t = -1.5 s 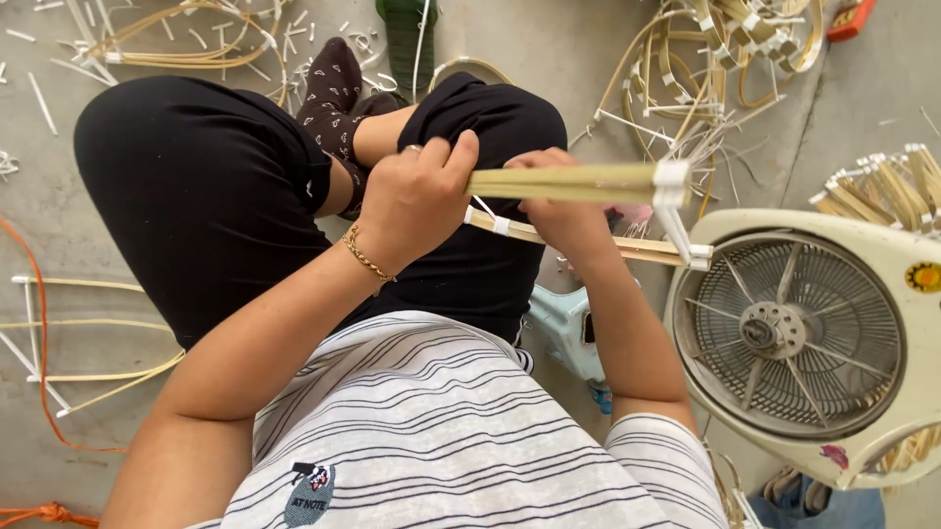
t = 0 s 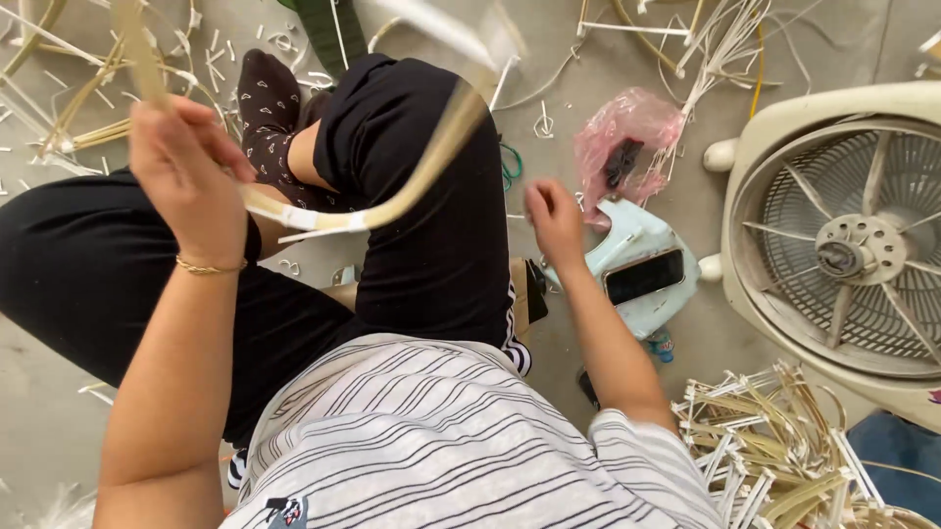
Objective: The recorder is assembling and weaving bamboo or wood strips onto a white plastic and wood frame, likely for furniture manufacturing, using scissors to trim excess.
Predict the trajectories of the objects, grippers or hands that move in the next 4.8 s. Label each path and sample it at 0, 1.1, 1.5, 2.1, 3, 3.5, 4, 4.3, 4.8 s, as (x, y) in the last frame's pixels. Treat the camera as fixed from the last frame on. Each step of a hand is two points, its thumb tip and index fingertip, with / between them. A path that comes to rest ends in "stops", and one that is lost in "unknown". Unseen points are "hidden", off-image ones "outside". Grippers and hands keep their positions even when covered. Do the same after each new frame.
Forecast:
U-shaped bamboo frame with white crossbar: (316, 125) (299, 84) (218, 153) (208, 4) (201, 77) (207, 86) (237, 175) (248, 216) (208, 180)
green-handled scissors: (509, 162) hidden hidden (456, 203) (414, 260) (402, 245) (382, 273) (365, 286) (381, 268)
left hand: (194, 126)/(231, 130) (302, 176)/(310, 172) (208, 202)/(230, 203) (207, 170)/(188, 159) (206, 202)/(194, 199) (206, 208)/(202, 204) (194, 224)/(201, 209) (199, 235)/(217, 225) (197, 224)/(204, 199)

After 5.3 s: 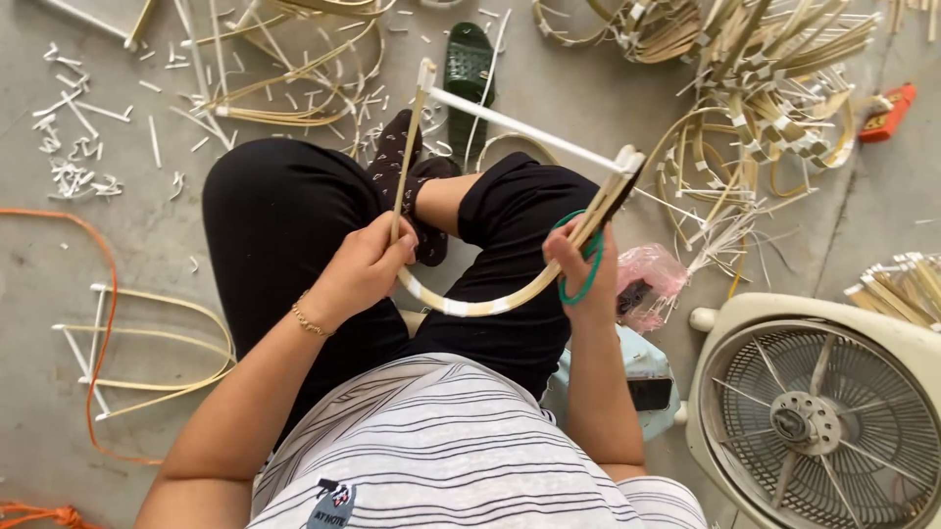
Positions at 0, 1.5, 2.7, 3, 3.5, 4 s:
green-handled scissors: (591, 247) (599, 294) (583, 267) (553, 260) (535, 260) (552, 231)
left hand: (408, 234)/(408, 241) (398, 126)/(370, 119) (428, 257)/(428, 255) (418, 252)/(421, 231) (396, 199)/(375, 152) (416, 178)/(394, 133)
right hand: (557, 239)/(570, 226) (585, 278)/(593, 275) (568, 259)/(575, 259) (532, 262)/(543, 261) (535, 254)/(543, 257) (563, 169)/(573, 151)

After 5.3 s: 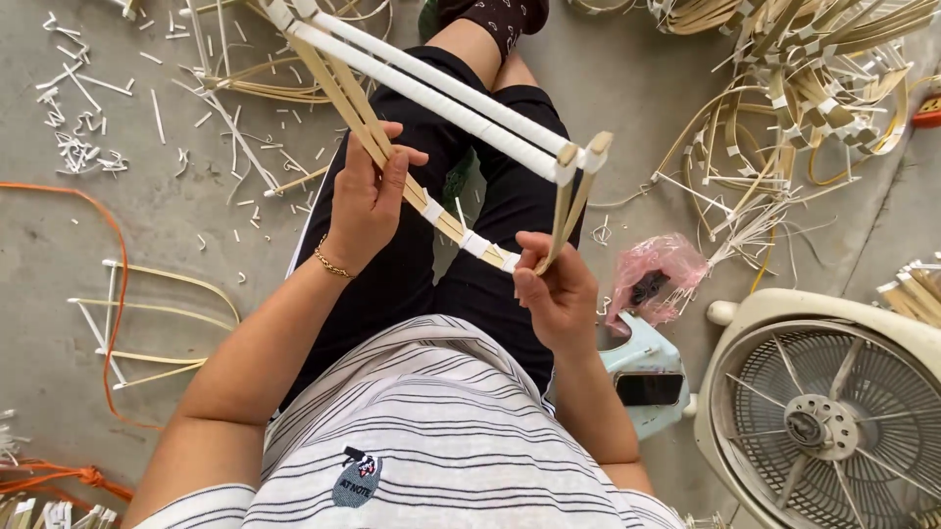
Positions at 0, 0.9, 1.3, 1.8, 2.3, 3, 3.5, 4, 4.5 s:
U-shaped bamboo frame with white crossbar: (448, 154) (558, 151) (535, 183) (558, 220) (562, 245) (564, 265) (567, 281) (555, 281) (549, 272)
left hand: (402, 154)/(393, 129) (444, 215)/(444, 195) (444, 211)/(449, 179) (451, 213)/(458, 191) (456, 208)/(461, 182) (463, 233)/(474, 216) (466, 220)/(465, 232) (471, 204)/(483, 193) (468, 231)/(476, 232)
right hand: (520, 273)/(524, 238) (538, 281)/(534, 264) (487, 285)/(477, 263) (456, 193)/(462, 193) (456, 189)/(462, 196) (470, 206)/(475, 208) (464, 204)/(462, 224) (465, 219)/(461, 228) (476, 203)/(483, 207)

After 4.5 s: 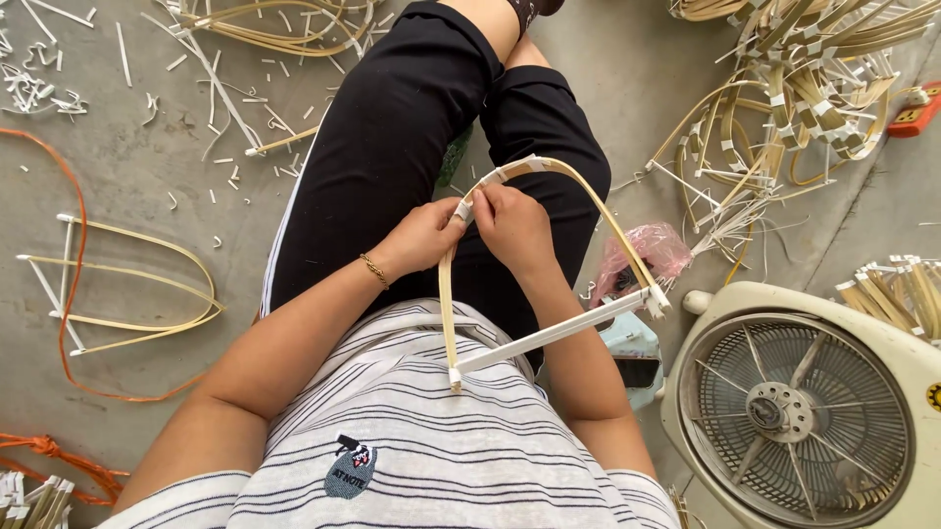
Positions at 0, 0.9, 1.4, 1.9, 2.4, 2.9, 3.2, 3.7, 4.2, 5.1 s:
green-handled scissors: hidden hidden hidden (565, 234) (589, 250) (619, 269) (527, 303) (532, 301) (527, 308) (497, 321)
U-shaped bamboo frame with white crossbar: (537, 264) (544, 168) (567, 173) (517, 119) (501, 98) (476, 102) (557, 168) (572, 174) (593, 178) (538, 167)
left hand: (465, 220)/(472, 222) (467, 170)/(470, 160) (486, 161)/(485, 172) (463, 153)/(463, 155) (459, 165)/(453, 161) (441, 184)/(435, 188) (448, 235)/(437, 236) (442, 250)/(423, 251) (440, 251)/(442, 227) (437, 241)/(432, 237)
right hand: (476, 192)/(481, 196) (478, 263)/(497, 220) (636, 205)/(605, 223) (607, 202)/(593, 206) (519, 225)/(534, 223) (634, 266)/(600, 258) (555, 289)/(503, 313) (555, 285)/(507, 307) (548, 290)/(504, 313) (525, 298)/(477, 328)

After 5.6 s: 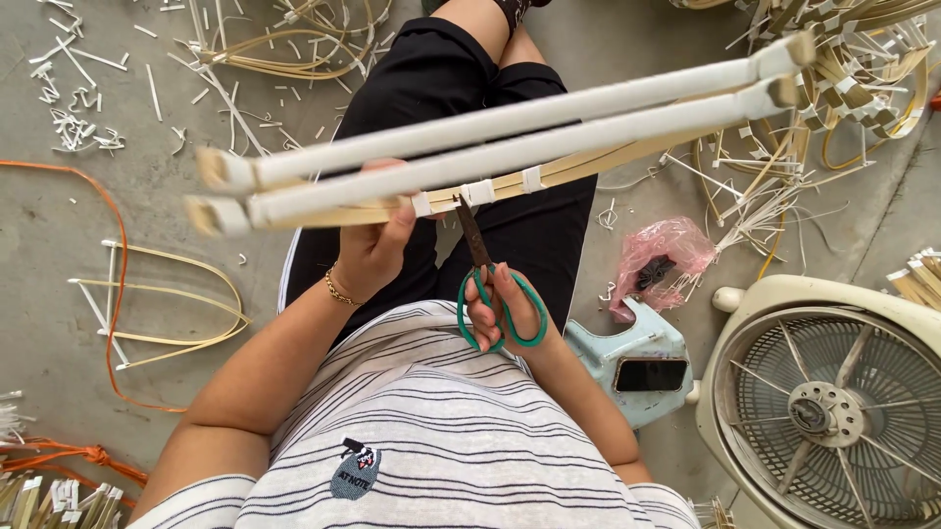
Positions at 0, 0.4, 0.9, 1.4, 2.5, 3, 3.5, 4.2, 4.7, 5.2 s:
green-handled scissors: (493, 287) (498, 282) (471, 305) (479, 288) (606, 207) (573, 221) stops
U-shaped bamboo frame with white crossbar: (500, 162) (392, 103) (415, 228) (395, 167) (390, 89) hidden hidden hidden hidden hidden
left hand: (410, 211)/(416, 198) (393, 188)/(400, 189) (409, 199)/(413, 187) (406, 195)/(410, 187) (366, 156)/(363, 158) (447, 138)/(427, 79) (467, 108)/(446, 64) (469, 100)/(453, 57) (467, 105)/(452, 60) (468, 109)/(452, 67)
right hand: (508, 262)/(473, 297) (512, 262)/(482, 291) (489, 260)/(439, 304) (486, 272)/(460, 295) (586, 215)/(597, 205) (566, 229)/(581, 229) (685, 109)/(744, 111) (581, 151)/(588, 131) (668, 143)/(716, 143) (686, 126)/(704, 124)

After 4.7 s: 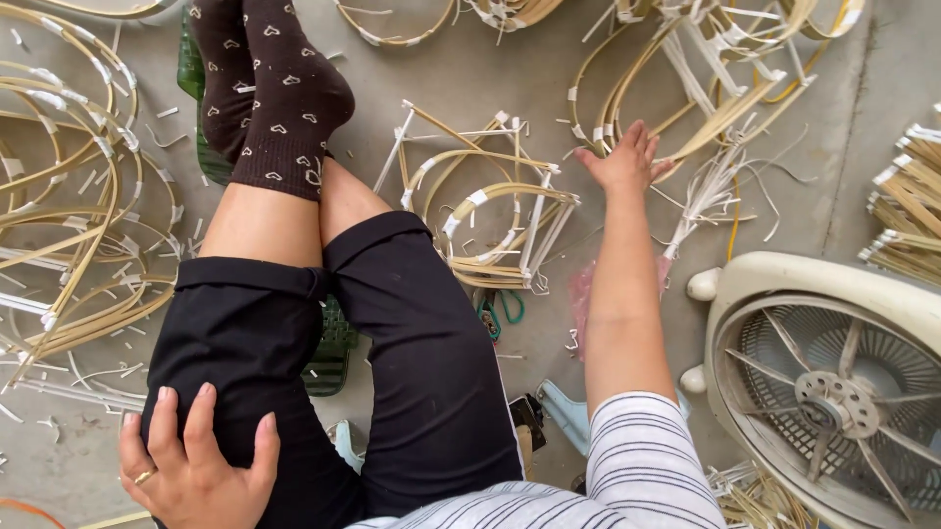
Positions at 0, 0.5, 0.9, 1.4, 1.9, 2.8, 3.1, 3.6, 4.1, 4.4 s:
bunch of U-shaped bamboo frames: (669, 88) (665, 104) (472, 190) stops
U-shaped bamboo frame with loose white ties: hidden hidden hidden (479, 183) (474, 199) (478, 374) outside outside (337, 467) (330, 400)
left hand: (265, 408)/(207, 389) (269, 409)/(214, 391) (251, 428)/(194, 420) (250, 446)/(184, 443) (262, 443)/(204, 434) (293, 445)/(250, 420) outside/(227, 497) (251, 525)/(269, 502) (294, 499)/(303, 477) (295, 456)/(328, 420)
right hand: (582, 153)/(644, 125) (588, 154)/(612, 138) (476, 307)/(498, 264) (525, 234)/(534, 217) (515, 200)/(549, 171) (549, 401)/(560, 384) outside outside outside (436, 526)/(435, 518)

